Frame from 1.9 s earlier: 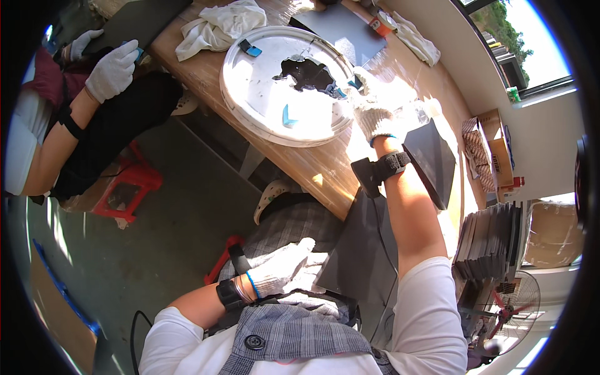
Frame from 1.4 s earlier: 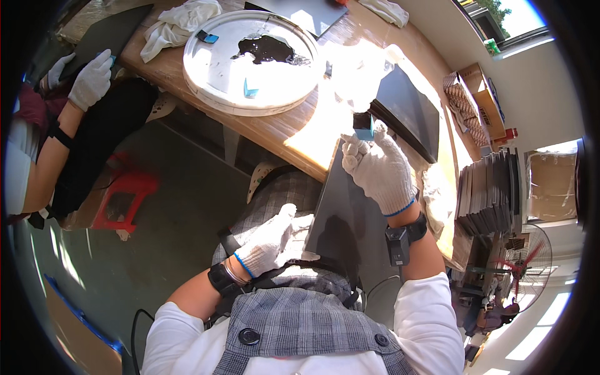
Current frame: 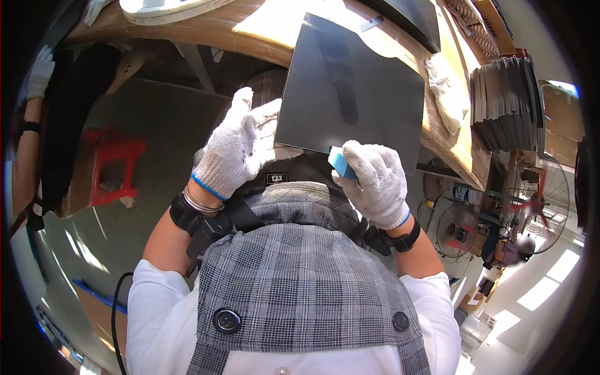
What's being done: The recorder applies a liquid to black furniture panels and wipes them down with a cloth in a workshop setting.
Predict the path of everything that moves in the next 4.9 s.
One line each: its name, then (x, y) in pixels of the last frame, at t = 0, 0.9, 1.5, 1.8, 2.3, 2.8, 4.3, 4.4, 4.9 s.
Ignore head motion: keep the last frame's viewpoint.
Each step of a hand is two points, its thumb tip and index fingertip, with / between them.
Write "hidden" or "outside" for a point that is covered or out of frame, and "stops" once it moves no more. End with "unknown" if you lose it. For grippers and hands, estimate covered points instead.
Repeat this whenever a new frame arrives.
blue sponge block: (341, 163) (420, 182) (290, 145) (280, 117) (281, 91) outside outside stops
black notched panel: (351, 94) (353, 95) (347, 81) (341, 60) (334, 82) (339, 92) (354, 96) stops
white wiping cloth: (447, 92) (447, 92) (447, 92) (447, 92) (447, 92) (447, 92) (447, 92) (447, 92) (461, 123)
left hand: (240, 90)/(288, 104) (239, 86)/(293, 104) (236, 94)/(287, 106) (242, 95)/(294, 107) (242, 99)/(285, 107) (250, 108)/(294, 117) (243, 96)/(290, 114) (249, 94)/(290, 110) (278, 146)/(284, 99)
right hand: (336, 175)/(343, 149) (410, 185)/(425, 166) (301, 161)/(278, 122) (289, 129)/(260, 94) (291, 96)/(261, 68) outside (413, 46)/(425, 34) (440, 66)/(459, 62) (464, 126)/(464, 113)

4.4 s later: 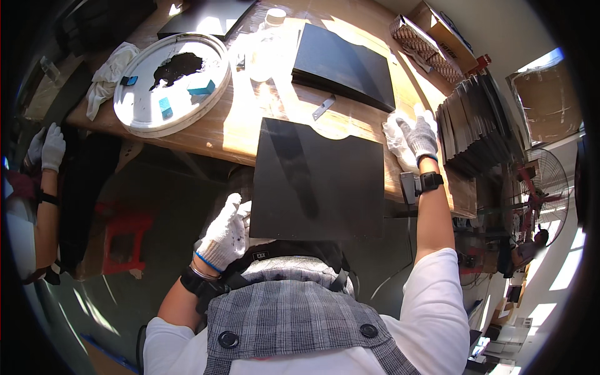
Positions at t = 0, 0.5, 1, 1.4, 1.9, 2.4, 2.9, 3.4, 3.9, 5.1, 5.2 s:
black notched panel: (319, 183) (318, 184) (318, 185) (321, 184) (317, 180) (314, 180) (419, 127) (503, 146) (509, 114) (504, 108) (504, 108)
white wiping cloth: (397, 141) (420, 176) (304, 219) (372, 223) (403, 154) (398, 134) (387, 151) stops
left hand: (231, 194)/(266, 201) (262, 231)/(259, 194) (256, 203)/(260, 189) (257, 224)/(261, 190) (259, 224)/(254, 191) (246, 196)/(249, 195) (332, 152)/(343, 161) (355, 146)/(353, 136) (308, 130)/(308, 128) (320, 75)/(304, 55) (318, 74)/(301, 56)
right hand: (398, 121)/(416, 110) (425, 175)/(423, 162) (264, 247)/(247, 227) (377, 231)/(378, 218) (412, 162)/(416, 138) (392, 151)/(400, 131) (389, 214)/(382, 199) (503, 191)/(501, 187) (522, 140)/(516, 143) (391, 98)/(390, 104) (386, 99)/(386, 104)

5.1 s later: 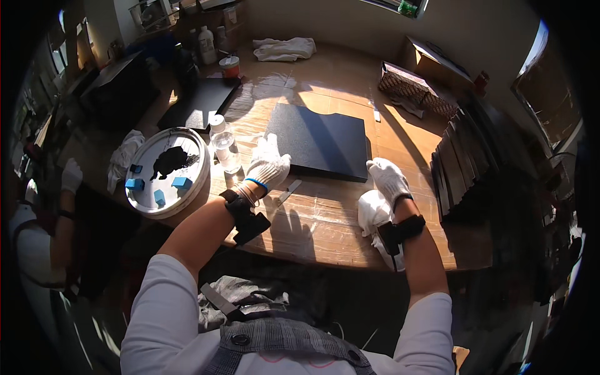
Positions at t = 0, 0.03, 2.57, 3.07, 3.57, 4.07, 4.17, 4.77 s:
black notched panel: (317, 141) (317, 140) (284, 262) (296, 267) stops
white wiping cloth: (375, 217) (375, 217) (321, 251) (374, 250) (369, 232) (370, 234) (373, 234) (374, 226)
left hand: (286, 159)/(272, 140) (285, 157)/(271, 141) (253, 296)/(262, 285) (251, 298)/(254, 290) stops
right hand: (368, 165)/(371, 169) (364, 165)/(369, 169) (297, 251)/(301, 230) (366, 241)/(369, 232) (357, 230)/(360, 225) (362, 216)/(371, 222) (362, 215)/(373, 223) (366, 217)/(378, 214)

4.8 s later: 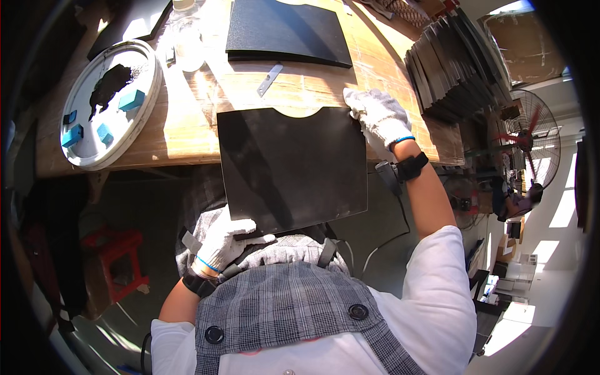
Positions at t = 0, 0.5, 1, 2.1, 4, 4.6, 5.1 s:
black notched panel: (293, 169) (284, 170) (289, 170) (299, 150) (301, 149) (296, 140) (295, 142)
white wiping cloth: (366, 114) (320, 163) (362, 132) (302, 197) (303, 197) (382, 200) (382, 210)
clear plastic bottle: (187, 38) (187, 38) (187, 38) (187, 38) (187, 38) (187, 38) (179, 26)
left hand: (246, 221)/(249, 211) (245, 223)/(249, 210) (246, 221)/(248, 209) (238, 189)/(253, 184) (260, 209)/(258, 193) (225, 166)/(220, 158) (207, 41)/(181, 26)
right hand: (359, 103)/(368, 102) (336, 143)/(333, 132) (350, 134)/(346, 123) (274, 213)/(272, 199) (277, 227)/(269, 215) (394, 174)/(387, 161) (395, 193)/(391, 176)

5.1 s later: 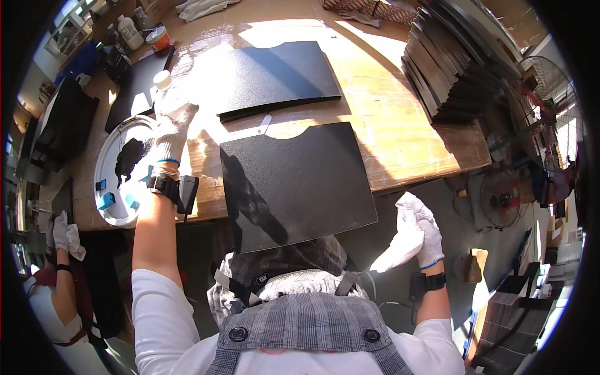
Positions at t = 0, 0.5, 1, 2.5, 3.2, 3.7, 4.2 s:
clear plastic bottle: (171, 101) (271, 141) (268, 135) (194, 247) (200, 254) (242, 172) (232, 191)
left hand: (199, 108)/(175, 97) (264, 142)/(284, 115) (263, 136)/(282, 109) (192, 244)/(206, 218) (201, 250)/(217, 224) (229, 169)/(257, 145) (224, 200)/(238, 163)
right hand: (413, 216)/(407, 198) (411, 218)/(406, 199) (408, 220)/(404, 202) (400, 218)/(392, 205) (402, 216)/(395, 204) (406, 217)/(400, 206) (408, 220)/(402, 208)

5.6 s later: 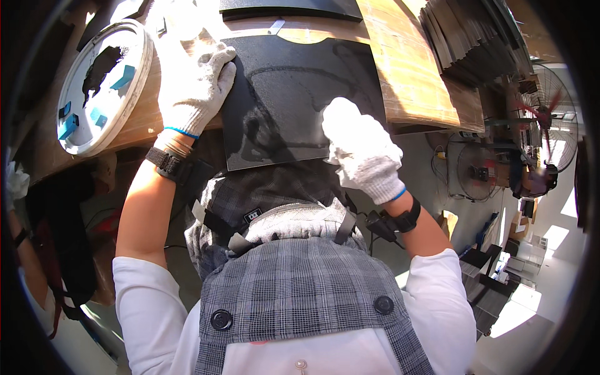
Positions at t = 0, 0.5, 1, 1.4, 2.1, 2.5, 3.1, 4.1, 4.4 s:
black notched panel: (302, 101) (302, 97) (303, 93) (300, 99) (295, 101) (300, 102) (299, 99) (266, 87) (296, 111)
white wiping cloth: (345, 127) (334, 133) (290, 136) (310, 81) (336, 59) (333, 64) (358, 83) (362, 81) (243, 66)
left hand: (230, 64)/(229, 53) (233, 63)/(232, 51) (236, 63)/(234, 51) (233, 69)/(233, 54) (228, 74)/(231, 57) (226, 73)/(230, 56) (226, 73)/(229, 58) (211, 128)/(200, 118) (264, 149)/(272, 154)
right hand: (333, 154)/(331, 128) (328, 163)/(317, 141) (298, 158)/(287, 137) (308, 92)/(309, 78) (321, 48)/(331, 43) (322, 57)/(331, 49) (343, 75)/(347, 68) (343, 71)/(350, 70) (237, 63)/(234, 48)

